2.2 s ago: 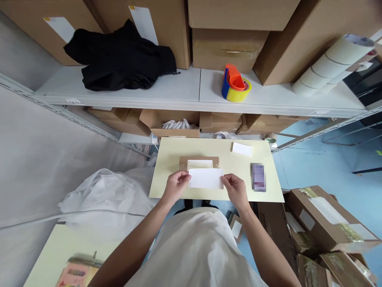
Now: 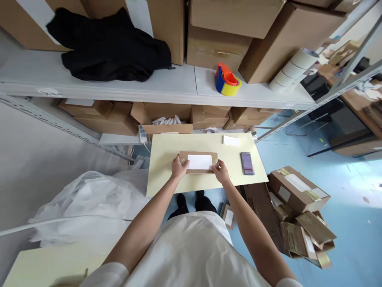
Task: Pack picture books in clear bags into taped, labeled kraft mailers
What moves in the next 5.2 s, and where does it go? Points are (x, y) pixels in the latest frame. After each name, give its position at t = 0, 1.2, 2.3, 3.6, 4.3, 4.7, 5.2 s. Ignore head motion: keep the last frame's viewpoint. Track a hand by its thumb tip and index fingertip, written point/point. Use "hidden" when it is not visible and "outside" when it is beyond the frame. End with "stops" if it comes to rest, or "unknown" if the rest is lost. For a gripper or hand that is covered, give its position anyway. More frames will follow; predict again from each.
white shipping label: (199, 162) (328, 212) hidden hidden hidden hidden hidden
small taped kraft mailer box: (199, 162) (360, 219) hidden hidden hidden hidden hidden
pink picture book: outside outside outside outside outside outside (114, 231)
left hand: (187, 160)/(181, 154) (316, 192)/(309, 184) (190, 184)/(183, 175) outside outside outside outside/(93, 269)
right hand: (213, 165)/(217, 160) (333, 237)/(343, 239) (228, 169)/(225, 157) outside outside outside (99, 228)/(106, 210)

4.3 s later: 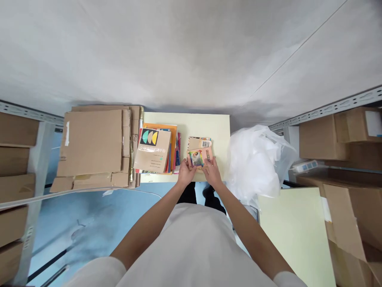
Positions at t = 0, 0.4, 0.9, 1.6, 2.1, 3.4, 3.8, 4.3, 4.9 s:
pink picture book: (200, 157) (203, 161) (276, 206) outside outside outside outside outside outside
left hand: (195, 167)/(189, 159) (200, 170)/(196, 166) (269, 214)/(261, 203) outside outside outside outside outside outside
right hand: (204, 169)/(204, 160) (216, 163)/(218, 157) (311, 222)/(304, 207) outside outside outside outside outside outside

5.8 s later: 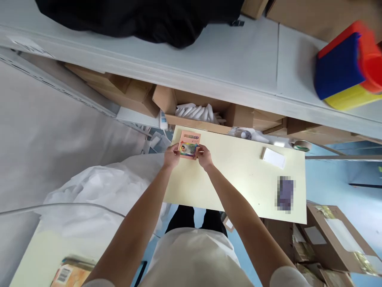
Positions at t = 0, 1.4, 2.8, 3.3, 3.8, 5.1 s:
orange and blue tape dispenser with yellow tape: (350, 68) (341, 74) (263, 184) stops
left hand: (179, 153)/(182, 146) (364, 78)/(340, 62) (270, 202)/(261, 184) (268, 206)/(263, 192) (244, 209)/(236, 200) (110, 246)/(115, 238)
right hand: (196, 151)/(196, 147) outside/(366, 71) (269, 195)/(272, 186) (269, 194)/(270, 185) (276, 204)/(271, 191) (122, 233)/(111, 237)

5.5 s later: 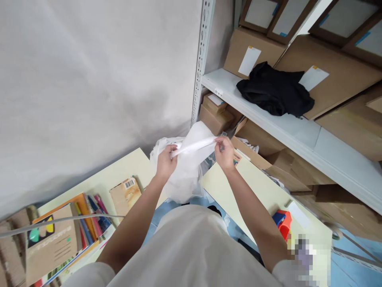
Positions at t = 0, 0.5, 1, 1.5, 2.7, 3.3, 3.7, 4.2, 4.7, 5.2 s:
pink picture book: (236, 158) (236, 158) (236, 158) (236, 158) (234, 158) (254, 206) (252, 206) (252, 205) (268, 212) (251, 201)
long translucent wrapping bag: (191, 155) (216, 168) (235, 187) (230, 196) (229, 186) (229, 186) (229, 186) (230, 187) (239, 192) (229, 189)
left hand: (175, 156)/(178, 149) (232, 154)/(237, 147) (219, 175)/(220, 160) (228, 201)/(225, 182) (230, 160)/(230, 159) (246, 208)/(248, 201) (244, 215)/(250, 207) (242, 217)/(248, 209) (270, 221)/(269, 218) (241, 190)/(239, 196)
right hand: (217, 143)/(213, 139) (238, 158)/(243, 145) (272, 211)/(271, 208) (252, 222)/(257, 211) (239, 162)/(237, 162) (260, 215)/(260, 215) (256, 222)/(262, 219) (256, 216)/(259, 219) (263, 221)/(266, 220) (255, 206)/(246, 204)

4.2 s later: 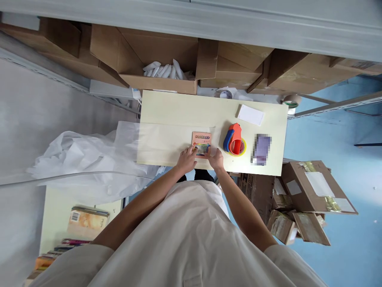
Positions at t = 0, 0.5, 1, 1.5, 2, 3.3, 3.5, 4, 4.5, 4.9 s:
pink picture book: (201, 144) (211, 145) (194, 145) (195, 142) (200, 139) (180, 135) (181, 136) (167, 132) (165, 132) (157, 108)
long translucent wrapping bag: (170, 144) (174, 147) (170, 147) (170, 146) (177, 142) (175, 140) (177, 140) (166, 136) (165, 135) (157, 112)
left hand: (195, 162)/(199, 151) (210, 157)/(214, 150) (175, 143)/(183, 147) (191, 147)/(191, 151) (194, 144)/(199, 146) (168, 139)/(172, 140) (171, 144)/(172, 141) (152, 137)/(159, 135) (154, 143)/(156, 141) (144, 121)/(148, 119)
right hand: (206, 153)/(211, 152) (207, 158)/(212, 154) (194, 151)/(191, 150) (201, 153)/(204, 147) (194, 148)/(199, 144) (182, 147)/(189, 140) (183, 146)/(190, 140) (161, 146)/(168, 139) (167, 147)/(174, 139) (160, 126)/(164, 119)

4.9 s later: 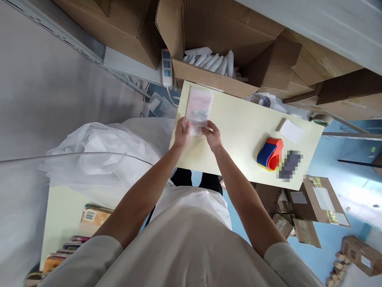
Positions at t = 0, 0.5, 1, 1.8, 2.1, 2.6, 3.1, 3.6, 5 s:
flat unassembled kraft mailer: hidden hidden hidden outside outside outside outside outside (250, 231)
left hand: (189, 121)/(187, 117) (184, 138)/(181, 132) (175, 185)/(169, 175) outside outside outside outside outside (220, 228)/(209, 222)
right hand: (202, 130)/(205, 121) (207, 152)/(210, 142) (216, 176)/(213, 168) outside/(144, 286) outside outside outside outside (285, 226)/(279, 209)

